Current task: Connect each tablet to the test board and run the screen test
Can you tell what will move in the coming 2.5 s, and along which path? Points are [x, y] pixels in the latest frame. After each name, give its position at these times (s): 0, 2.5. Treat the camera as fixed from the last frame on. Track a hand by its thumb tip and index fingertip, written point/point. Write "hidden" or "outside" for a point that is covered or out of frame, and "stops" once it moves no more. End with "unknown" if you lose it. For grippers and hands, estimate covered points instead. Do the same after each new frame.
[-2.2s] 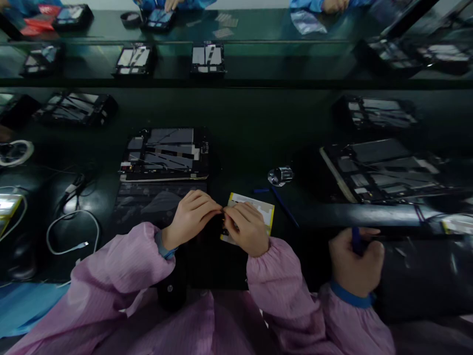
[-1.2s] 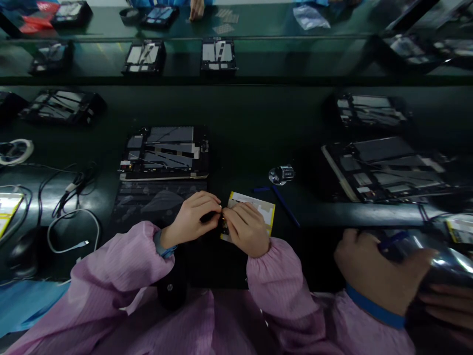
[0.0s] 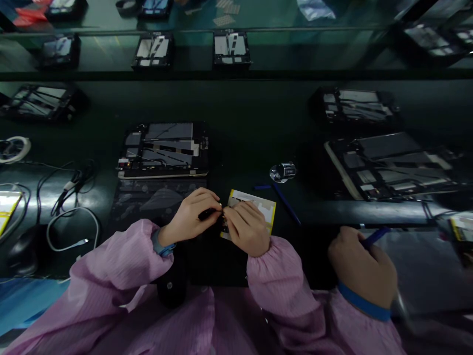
black tablet with VAIO screen: [157, 201] [167, 206]
left hand: [218, 211]/[221, 212] [112, 203]/[117, 194]
right hand: [227, 216]/[219, 215] [370, 238]/[344, 221]

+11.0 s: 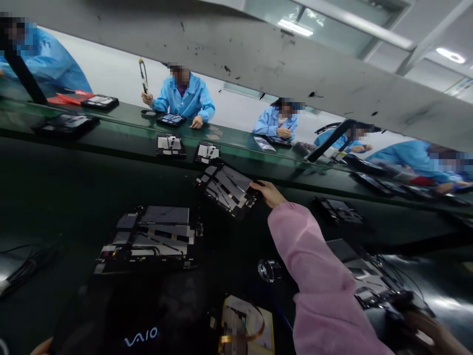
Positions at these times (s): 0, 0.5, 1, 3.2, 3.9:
open-backed tablet with silver panels and black tape: [228, 189] [224, 198] [169, 222] [145, 229] [145, 229]
black tablet with VAIO screen: hidden hidden [142, 336] [138, 322] [141, 326]
right hand: [248, 183]/[248, 184] [265, 192]/[260, 190] [207, 195]/[205, 198] unknown

